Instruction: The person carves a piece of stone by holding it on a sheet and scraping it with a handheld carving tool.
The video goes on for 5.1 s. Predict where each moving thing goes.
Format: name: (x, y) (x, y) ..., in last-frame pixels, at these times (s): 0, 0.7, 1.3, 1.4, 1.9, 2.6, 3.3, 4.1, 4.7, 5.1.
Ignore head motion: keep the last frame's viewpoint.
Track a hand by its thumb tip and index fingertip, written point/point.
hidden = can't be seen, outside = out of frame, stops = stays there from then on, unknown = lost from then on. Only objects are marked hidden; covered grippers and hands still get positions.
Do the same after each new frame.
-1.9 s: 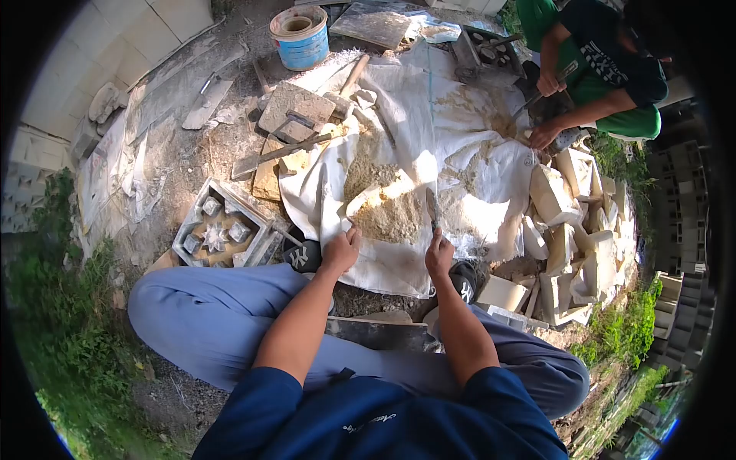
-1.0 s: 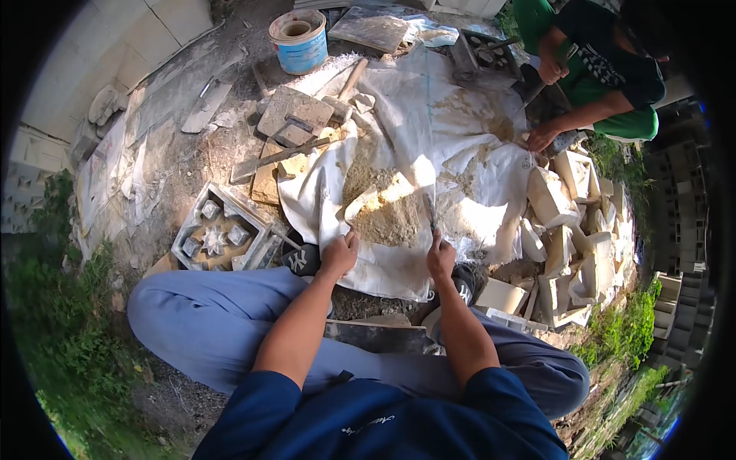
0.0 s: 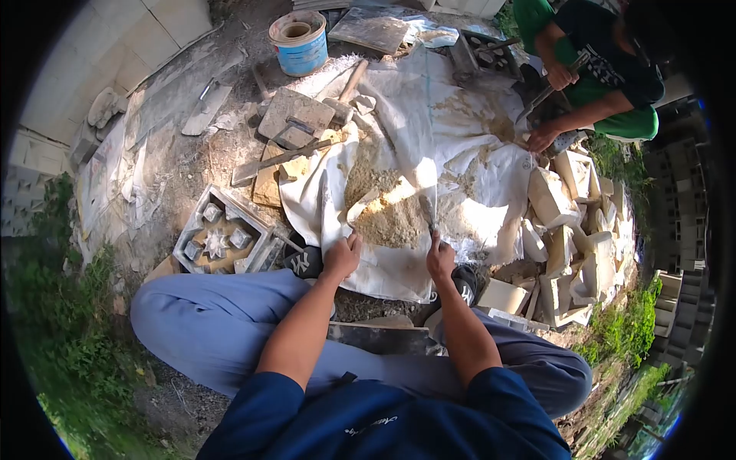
green-handled carving knife: (429, 217) (424, 227) (423, 235) (422, 228) (412, 209) (410, 226) (413, 212) (422, 209) (413, 198) (407, 194)
right hand: (434, 233)/(433, 251) (432, 238)/(436, 257) (431, 247)/(434, 266) (430, 240)/(431, 259) (419, 223)/(419, 247) (416, 235)/(418, 256) (420, 225)/(420, 247) (429, 219)/(431, 241) (420, 210)/(422, 230) (414, 203)/(417, 220)

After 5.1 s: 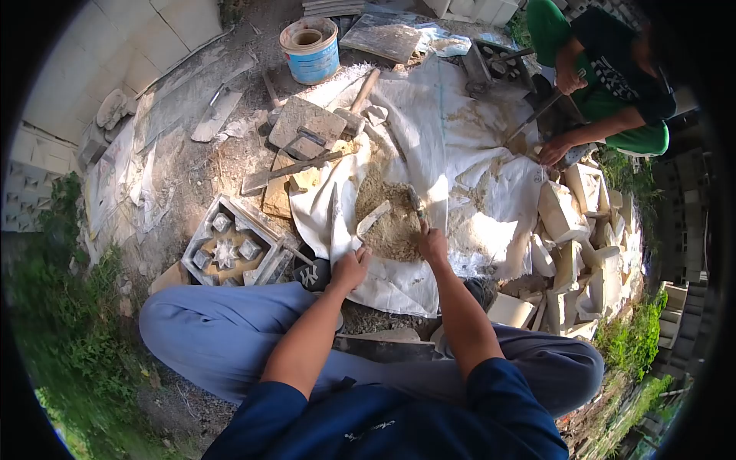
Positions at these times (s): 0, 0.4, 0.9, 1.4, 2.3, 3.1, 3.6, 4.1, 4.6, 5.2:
green-handled carving knife: (417, 208) (428, 199) (431, 211) (425, 208) (426, 206) (408, 228) (395, 238) (388, 243) (380, 241) (382, 235)
pale curved stone piece: (371, 217) (371, 220) (371, 218) (371, 218) (370, 219) (370, 218) (370, 218) (361, 218) (359, 223) (356, 224)
left hand: (370, 252)/(361, 266) (371, 252)/(360, 267) (371, 250)/(363, 263) (371, 249)/(362, 263) (370, 250)/(362, 259) (369, 249)/(361, 264) (369, 249)/(362, 260) (359, 250)/(353, 253) (360, 255)/(354, 259) (359, 255)/(355, 260)
right hand: (425, 218)/(427, 234) (431, 215)/(429, 235) (433, 223)/(433, 241) (431, 223)/(430, 243) (429, 223)/(427, 243) (415, 239)/(418, 257) (405, 250)/(411, 268) (399, 254)/(407, 273) (391, 252)/(398, 272) (387, 252)/(392, 266)

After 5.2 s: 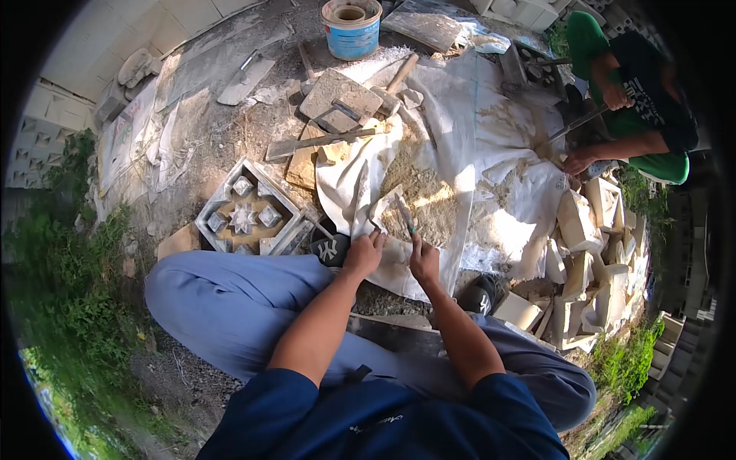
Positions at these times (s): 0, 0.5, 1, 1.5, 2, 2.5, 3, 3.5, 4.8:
green-handled carving knife: (407, 217) (415, 211) (409, 218) (425, 220) (428, 220) (399, 250) (429, 214) (403, 239) (436, 229)
right hand: (411, 235)/(412, 250) (421, 231)/(419, 248) (413, 237)/(413, 254) (430, 240)/(426, 253) (430, 241)/(429, 258) (411, 263)/(420, 277) (437, 233)/(440, 252) (414, 254)/(421, 267) (438, 246)/(442, 265)

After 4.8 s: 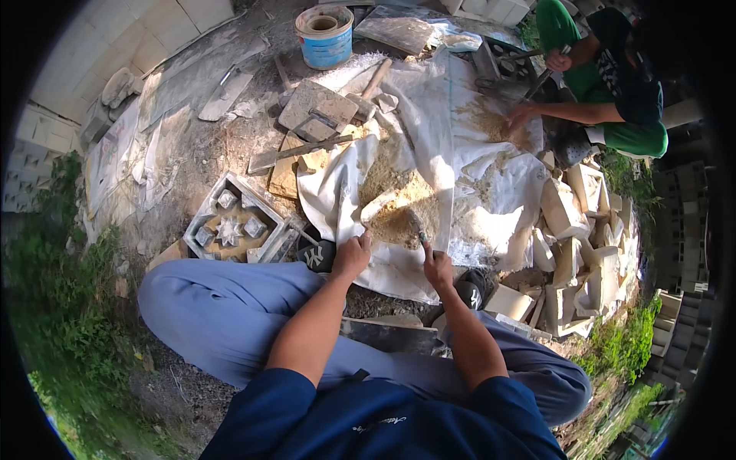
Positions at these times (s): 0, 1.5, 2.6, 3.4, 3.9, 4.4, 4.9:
green-handled carving knife: (419, 228) (402, 206) (390, 212) (394, 216) (412, 213) (404, 210) (404, 213)
right hand: (422, 244)/(428, 263) (406, 230)/(403, 250) (397, 232)/(396, 245) (400, 237)/(400, 255) (415, 230)/(415, 250) (409, 229)/(409, 248) (408, 232)/(411, 252)

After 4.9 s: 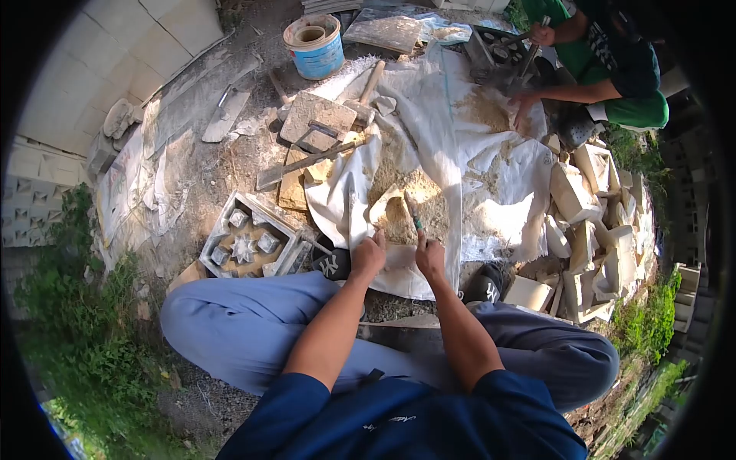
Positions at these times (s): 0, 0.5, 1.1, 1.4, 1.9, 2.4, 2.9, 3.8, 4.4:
green-handled carving knife: (413, 214) (414, 216) (412, 213) (407, 232) (406, 232) (402, 236) (410, 232) (408, 220) (426, 211)
right hand: (419, 233)/(424, 252) (421, 231)/(424, 251) (420, 233)/(422, 253) (414, 247)/(419, 262) (414, 245)/(421, 263) (411, 250)/(417, 266) (418, 247)/(424, 265) (419, 236)/(420, 254) (438, 227)/(439, 245)

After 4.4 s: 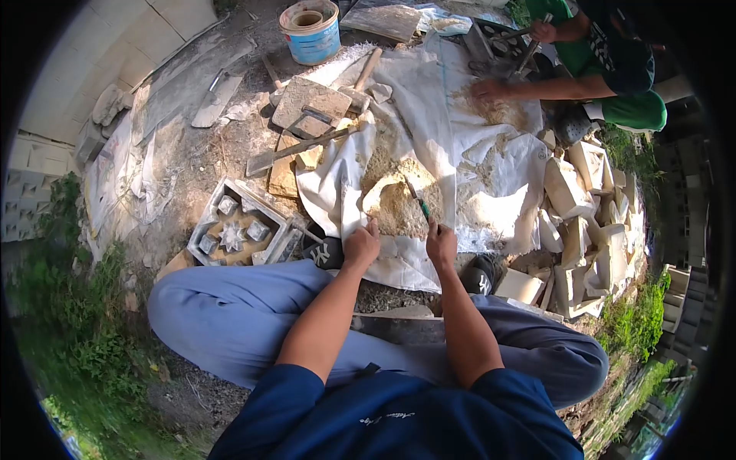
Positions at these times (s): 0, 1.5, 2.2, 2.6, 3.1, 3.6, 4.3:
green-handled carving knife: (420, 200) (440, 210) (417, 199) (410, 204) (406, 211) (405, 209) (421, 191)
pale curved stone piece: (378, 192) (396, 193) (390, 193) stops
left hand: (375, 220)/(366, 241) (390, 223)/(377, 224) (387, 221)/(374, 220) (386, 221)/(375, 219) (383, 220)/(373, 222) stops
right hand: (432, 217)/(433, 236) (442, 226)/(434, 238) (426, 219)/(421, 238) (415, 223)/(416, 242) (413, 229)/(416, 248) (412, 226)/(415, 246) (425, 213)/(425, 232)

